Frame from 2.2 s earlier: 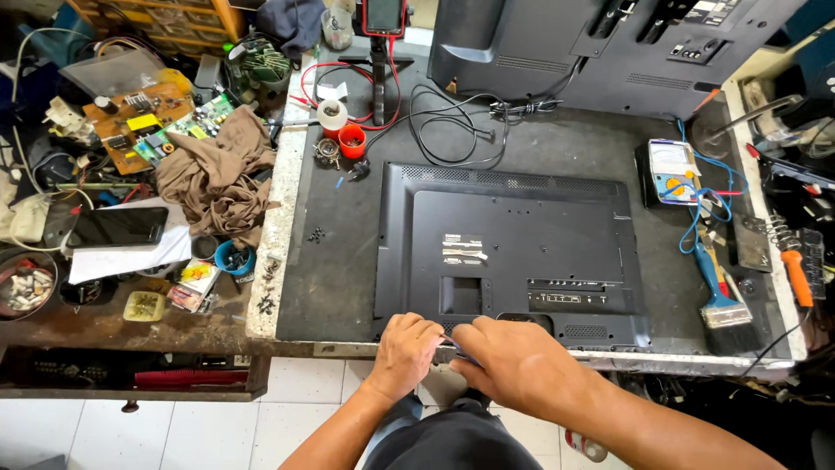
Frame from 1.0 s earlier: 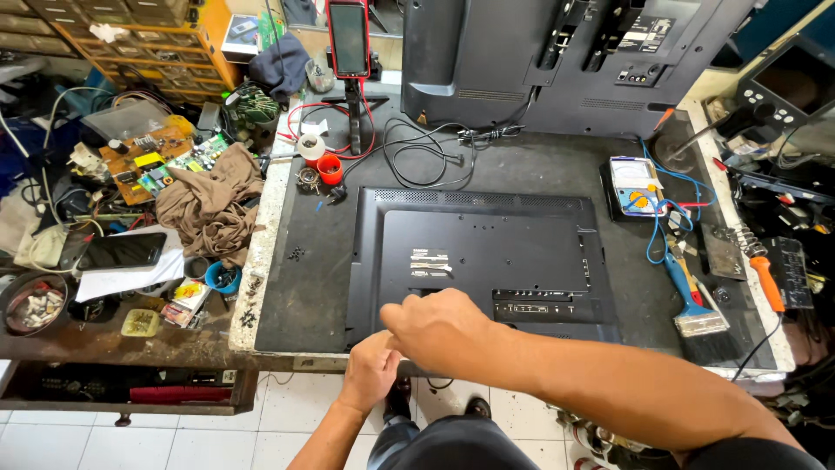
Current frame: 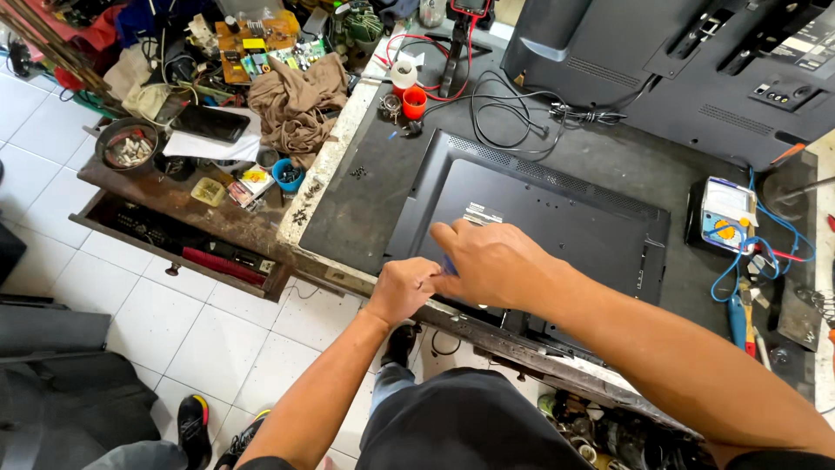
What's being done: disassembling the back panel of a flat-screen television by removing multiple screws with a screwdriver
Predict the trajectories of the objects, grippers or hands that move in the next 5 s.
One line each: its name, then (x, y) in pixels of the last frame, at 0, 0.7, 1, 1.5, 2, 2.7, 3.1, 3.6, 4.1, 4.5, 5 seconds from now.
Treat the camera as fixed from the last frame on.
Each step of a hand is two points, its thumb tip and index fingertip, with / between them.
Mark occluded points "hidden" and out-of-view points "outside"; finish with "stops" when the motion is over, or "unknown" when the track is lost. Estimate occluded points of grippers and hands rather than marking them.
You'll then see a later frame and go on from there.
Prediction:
blue-handled screwdriver: (447, 265) (452, 266) (452, 269) (441, 247) (416, 252) (393, 255) (379, 256) hidden hidden hidden hidden
left hand: (441, 274)/(438, 277) (446, 280)/(442, 278) (446, 278)/(441, 277) (409, 272)/(410, 268) (379, 289)/(378, 272) (384, 291)/(383, 269) (384, 291)/(382, 278) (361, 200)/(354, 206) (364, 212)/(363, 198) (380, 270)/(369, 277) (381, 265)/(377, 265)
right hand: (436, 285)/(439, 253) (441, 280)/(453, 256) (441, 284)/(450, 254) (455, 258)/(446, 236) (420, 262)/(422, 238) (394, 268)/(397, 247) (369, 271)/(393, 251) (362, 280)/(368, 277) (368, 277)/(351, 259) (372, 280)/(363, 262) (372, 260)/(376, 242)

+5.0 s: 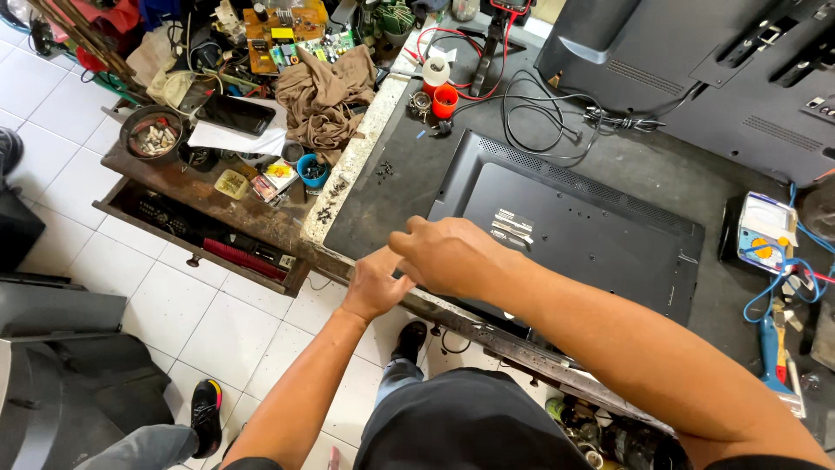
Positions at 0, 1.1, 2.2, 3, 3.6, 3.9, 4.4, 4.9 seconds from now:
blue-handled screwdriver: hidden (460, 223) (585, 309) (542, 336) (552, 299) (562, 309) (546, 319) (573, 312)
left hand: (412, 270)/(408, 271) (406, 244)/(407, 241) (524, 312)/(527, 310) (514, 317)/(516, 318) (521, 316)/(505, 320) (537, 307)/(518, 317) (537, 310)/(529, 315) (530, 313)/(517, 315)
right hand: (409, 269)/(414, 250) (475, 237)/(471, 218) (589, 314)/(600, 296) (547, 344)/(559, 326) (545, 323)/(548, 301) (563, 326)/(554, 305) (574, 319)/(573, 313) (567, 330)/(567, 301)

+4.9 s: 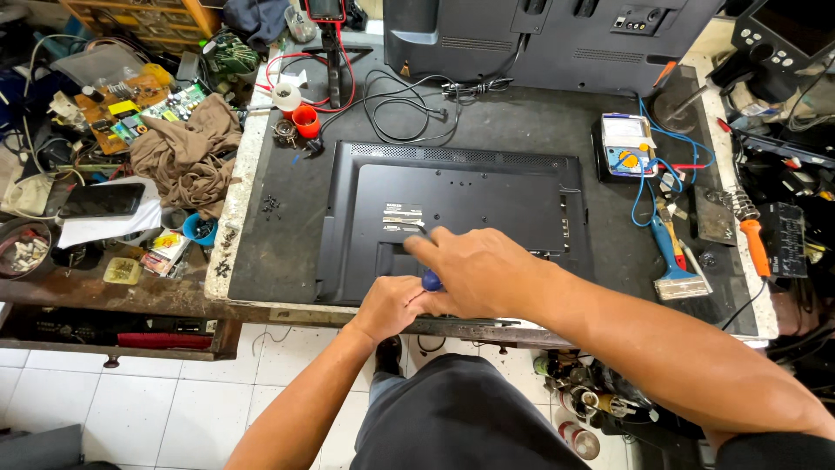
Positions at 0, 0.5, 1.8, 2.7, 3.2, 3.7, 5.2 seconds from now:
blue-handled screwdriver: (431, 281) (429, 295) (447, 275) (444, 270) (470, 262) (444, 276) (487, 257)
left hand: (430, 293)/(420, 299) (434, 295)/(423, 294) (412, 299)/(421, 291) (415, 295)/(419, 289) (419, 296)/(420, 292) (420, 297)/(425, 294) (282, 237)/(284, 237)
right hand: (427, 299)/(426, 272) (444, 291)/(432, 281) (457, 285)/(455, 269) (454, 281)/(455, 263) (470, 274)/(469, 250) (444, 287)/(443, 267) (505, 257)/(504, 241)

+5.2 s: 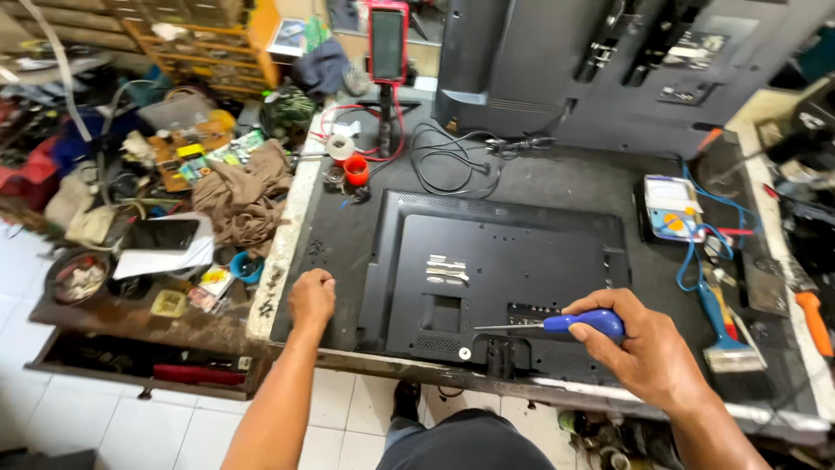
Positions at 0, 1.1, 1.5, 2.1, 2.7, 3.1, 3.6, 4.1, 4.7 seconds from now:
blue-handled screwdriver: (555, 324) (615, 354) (580, 337) (559, 329) (551, 337) (557, 334) (546, 335) (570, 330) (627, 323)
left hand: (330, 276)/(331, 277) (506, 397)/(495, 375) (508, 350)/(515, 337) (523, 345)/(521, 344) (531, 341)/(526, 342) (532, 339)/(534, 344) (545, 341)/(534, 340) (537, 341)/(534, 342) (516, 343)/(510, 346)
right hand: (575, 325)/(572, 308) (623, 359)/(638, 340) (586, 343)/(599, 323) (549, 337)/(568, 319) (550, 356)/(543, 327) (554, 345)/(554, 324) (566, 340)/(559, 325) (558, 346)/(564, 318) (635, 333)/(640, 304)

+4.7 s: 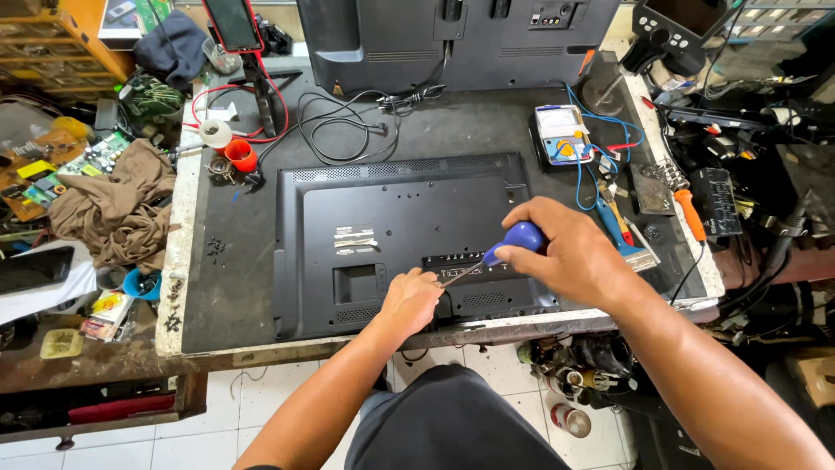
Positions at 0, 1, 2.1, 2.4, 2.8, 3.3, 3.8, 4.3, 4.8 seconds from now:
blue-handled screwdriver: (494, 255) (475, 290) (461, 289) (454, 293) (452, 297) (447, 294) (442, 290) stops
left hand: (436, 298)/(430, 302) (415, 284)/(414, 287) (438, 306)/(441, 302) (434, 306)/(437, 303) (433, 314)/(437, 311) (442, 311)/(435, 311) (440, 311)/(436, 316) (441, 304)/(429, 314) (450, 306)/(433, 310)
right hand: (501, 262)/(504, 234) (480, 284)/(487, 268) (458, 286)/(464, 269) (446, 293)/(452, 273) (434, 306)/(468, 289) (443, 307)/(454, 293) (451, 325)/(441, 322) (438, 319)/(442, 285) (456, 312)/(432, 307)

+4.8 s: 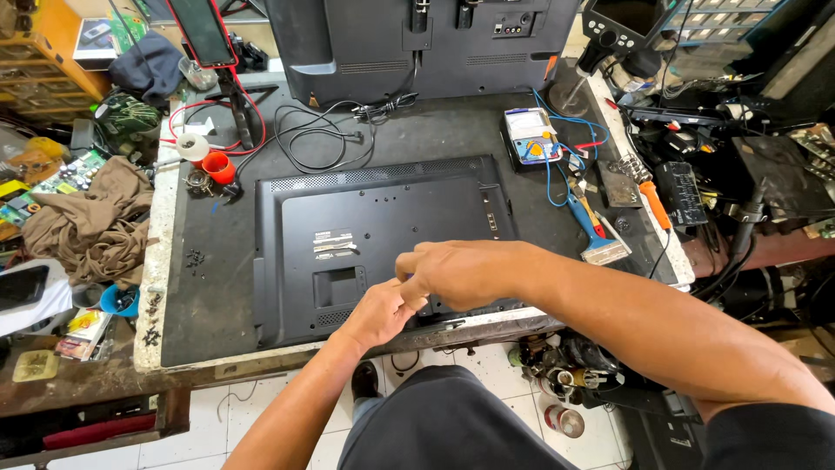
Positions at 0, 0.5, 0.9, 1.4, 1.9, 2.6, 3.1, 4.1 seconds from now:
blue-handled screwdriver: (415, 279) (419, 280) (417, 288) (428, 274) (441, 267) (408, 279) (401, 280) hidden
left hand: (428, 300)/(412, 306) (425, 301)/(412, 310) (425, 307)/(416, 299) (413, 314)/(414, 303) (253, 270)/(249, 276) (301, 279)/(298, 272) (394, 303)/(397, 300) (395, 297)/(397, 305)
right hand: (429, 299)/(407, 296) (419, 302)/(407, 272) (413, 304)/(421, 276) (441, 282)/(435, 264) (464, 266)/(460, 255) (416, 287)/(423, 266) (400, 289)/(401, 268) (385, 296)/(402, 271)

